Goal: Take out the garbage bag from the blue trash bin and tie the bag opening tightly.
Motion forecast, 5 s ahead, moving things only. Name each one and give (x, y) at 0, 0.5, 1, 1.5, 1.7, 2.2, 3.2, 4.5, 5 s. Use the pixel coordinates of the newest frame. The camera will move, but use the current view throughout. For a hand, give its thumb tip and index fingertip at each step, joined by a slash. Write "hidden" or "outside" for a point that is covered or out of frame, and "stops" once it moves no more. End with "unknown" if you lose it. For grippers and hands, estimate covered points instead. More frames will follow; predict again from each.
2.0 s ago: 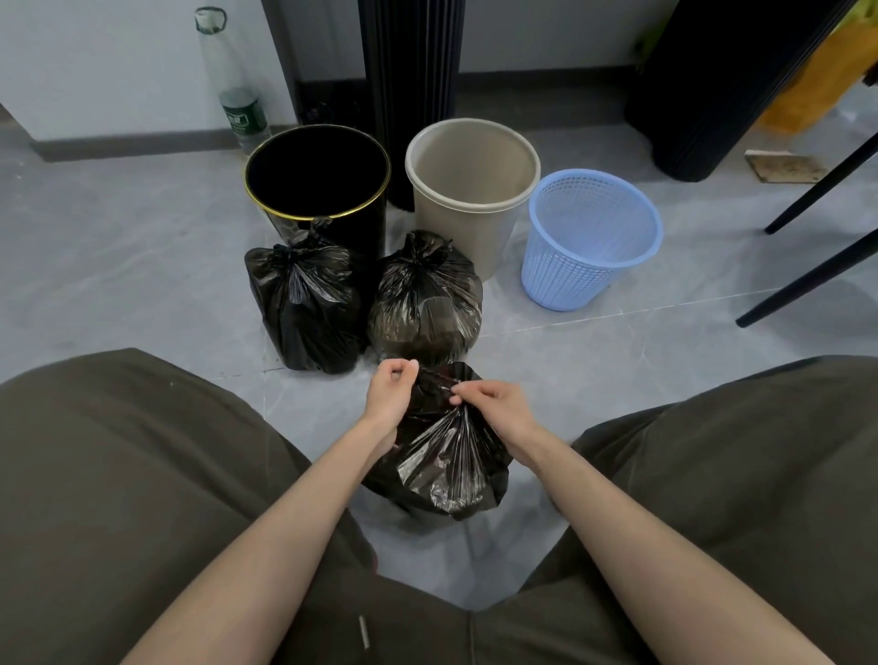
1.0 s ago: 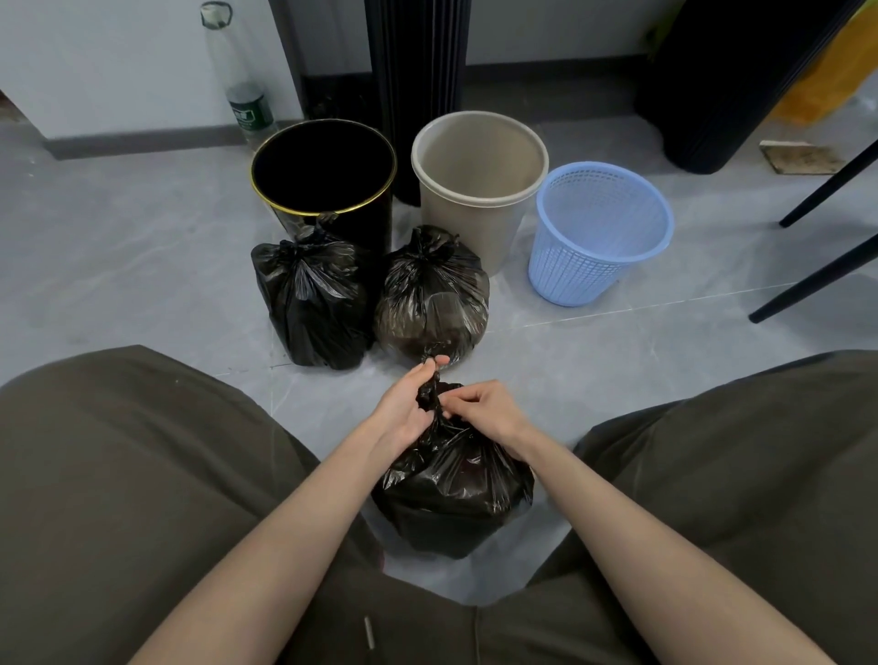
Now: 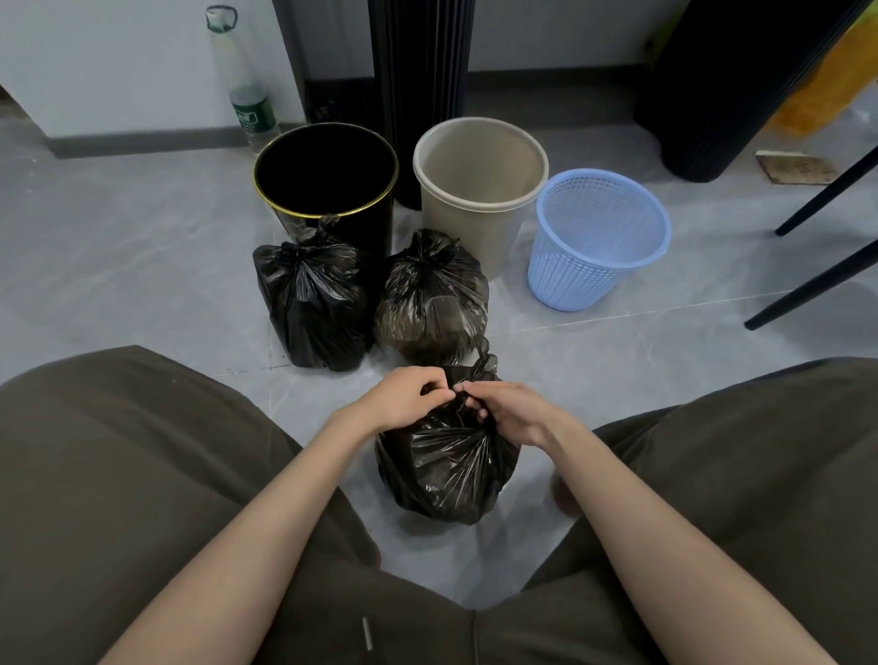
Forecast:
black garbage bag: (447, 452) (456, 460) (446, 450) (459, 448) (463, 444) (448, 456) (442, 435) stops
left hand: (452, 392)/(440, 402) (459, 416)/(454, 419) (410, 374)/(441, 368) (440, 395)/(447, 414) (443, 399)/(452, 401) (440, 400)/(441, 398) (403, 377)/(403, 376) (425, 366)/(443, 377) (463, 392)/(444, 410)
right hand: (460, 388)/(453, 390) (457, 392)/(448, 396) (455, 412)/(449, 402) (478, 399)/(467, 399) (472, 397)/(461, 393) (461, 398)/(462, 397) (475, 385)/(475, 396) (468, 357)/(460, 376) (465, 350)/(449, 352)

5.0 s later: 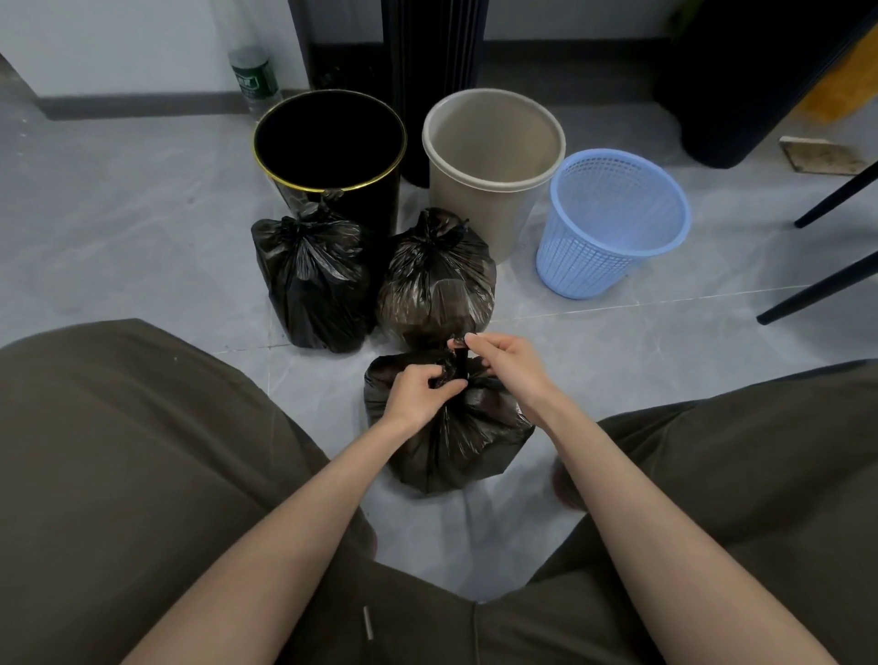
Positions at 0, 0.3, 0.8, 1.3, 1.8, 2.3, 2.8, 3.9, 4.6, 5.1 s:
black garbage bag: (447, 425) (444, 422) (448, 432) (456, 436) (451, 453) (459, 439) (466, 436) (463, 413) (467, 429) (453, 409)
left hand: (468, 381)/(447, 399) (439, 361)/(435, 377) (422, 359)/(424, 373) (448, 342)/(463, 370) (453, 341)/(457, 361) (447, 394)/(438, 394) (440, 414)/(428, 398) (442, 418)/(437, 417) (443, 413)/(443, 414) (442, 378)/(448, 381)
right hand: (472, 337)/(455, 339) (478, 366)/(480, 354) (438, 394)/(437, 404) (448, 394)/(442, 393) (439, 395)/(441, 415) (465, 383)/(455, 385) (458, 396)/(467, 390) (456, 415)/(467, 412) (486, 401)/(471, 385) (471, 390)/(461, 381)

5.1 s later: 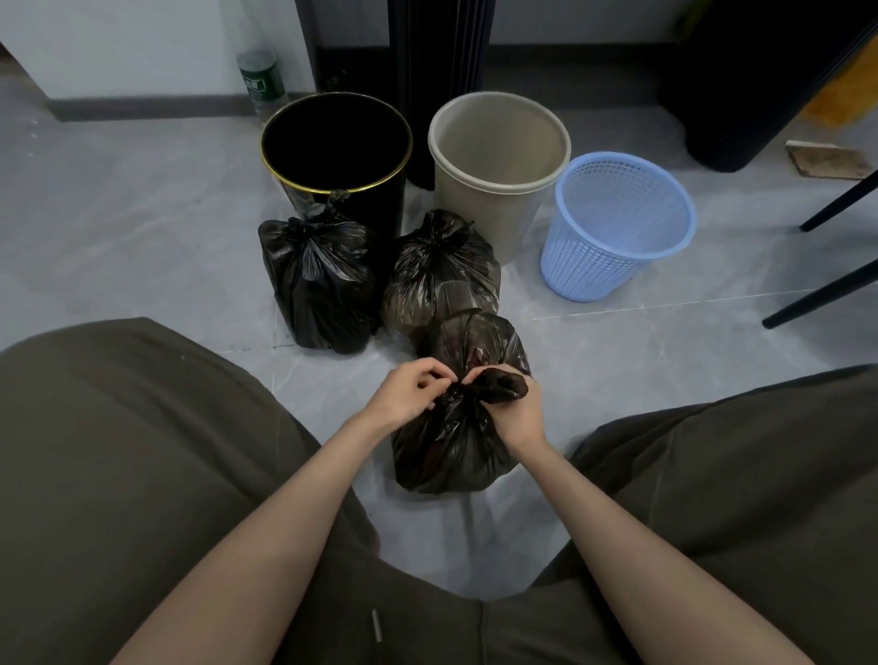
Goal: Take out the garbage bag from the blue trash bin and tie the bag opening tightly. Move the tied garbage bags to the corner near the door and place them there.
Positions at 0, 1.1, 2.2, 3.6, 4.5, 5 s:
black garbage bag: (458, 409) (450, 415) (493, 411) (550, 317) stops
small black garbage bag: (320, 280) (320, 280) (320, 280) (320, 280) (320, 280) (334, 264)
left hand: (447, 378)/(453, 381) (406, 401)/(420, 413) (454, 379)/(458, 360) (475, 223)/(481, 198) (288, 193)/(291, 175) (310, 237)/(317, 211)
right hand: (476, 391)/(467, 382) (483, 400)/(483, 406) (516, 397)/(507, 385) (534, 220)/(526, 206) (416, 181)/(412, 171) (436, 244)/(433, 236)

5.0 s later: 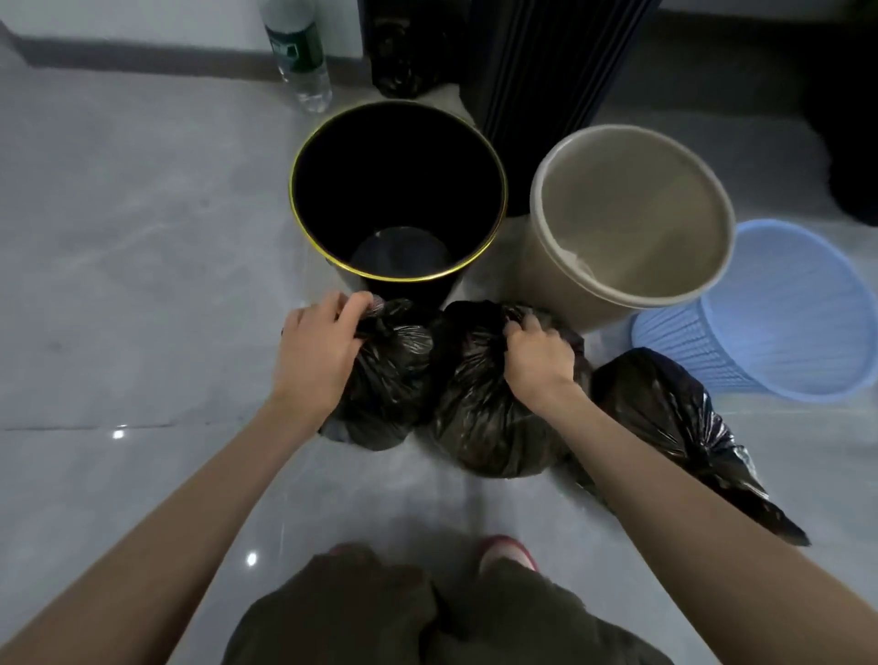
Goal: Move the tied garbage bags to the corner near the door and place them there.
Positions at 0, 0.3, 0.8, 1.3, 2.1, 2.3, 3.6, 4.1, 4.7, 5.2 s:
small black garbage bag: (380, 373) (381, 367) (275, 413) hidden hidden hidden outside outside outside outside
translucent black garbage bag: (501, 388) (499, 388) (513, 418) hidden hidden hidden outside (104, 74) (112, 76) (118, 86)
left hand: (352, 341)/(364, 304) (337, 351)/(357, 309) (147, 368)/(162, 303) unknown
right hand: (518, 350)/(513, 329) (529, 353)/(520, 338) (563, 352)/(545, 324) unknown

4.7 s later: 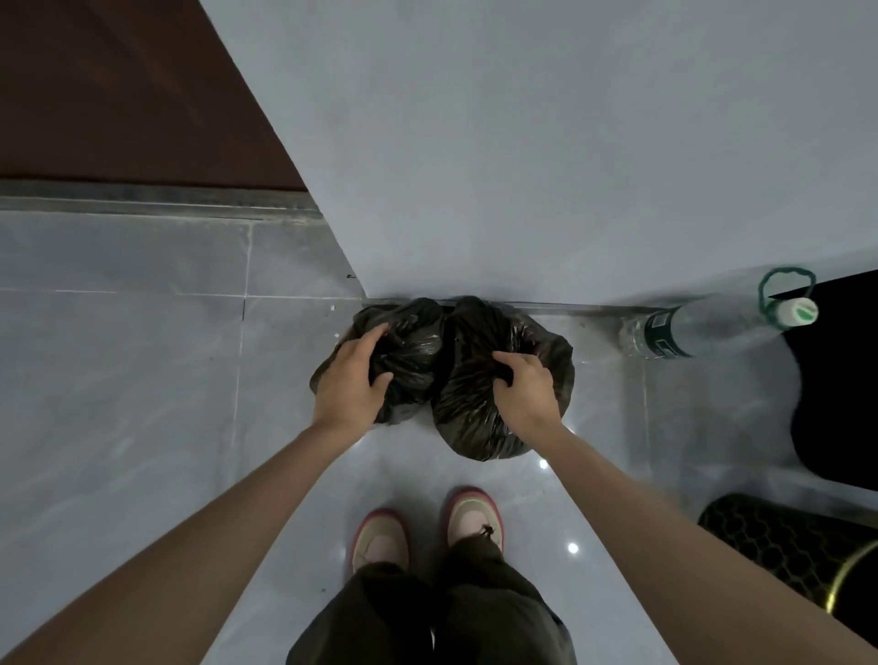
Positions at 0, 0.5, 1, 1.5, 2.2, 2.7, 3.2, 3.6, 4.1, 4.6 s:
left hand: (387, 373)/(381, 323) (336, 383)/(330, 287) unknown
right hand: (500, 379)/(494, 351) (572, 438)/(534, 373) unknown

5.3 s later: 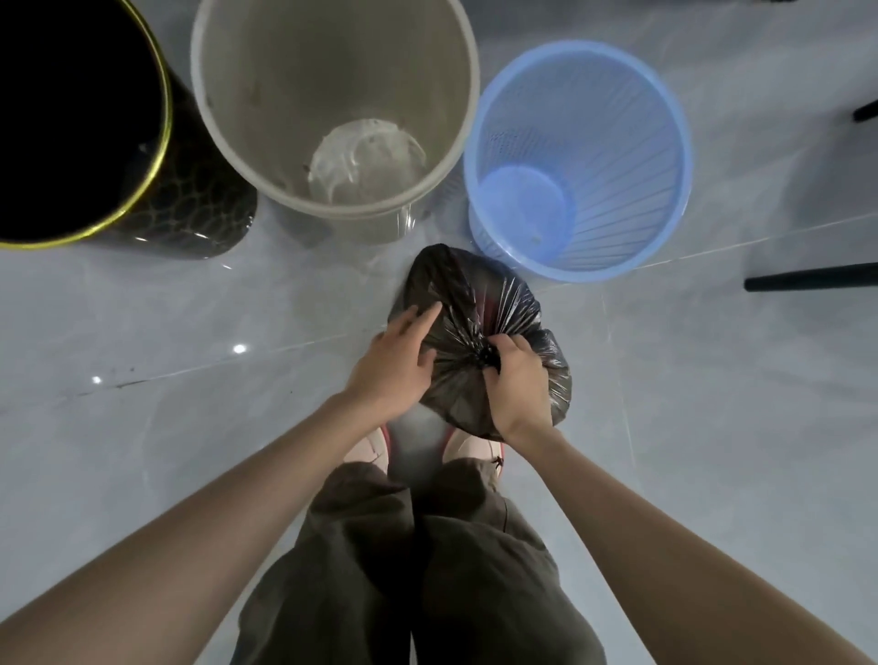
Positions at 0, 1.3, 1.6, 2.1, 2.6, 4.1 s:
black garbage bag: (477, 343) hidden hidden hidden hidden outside

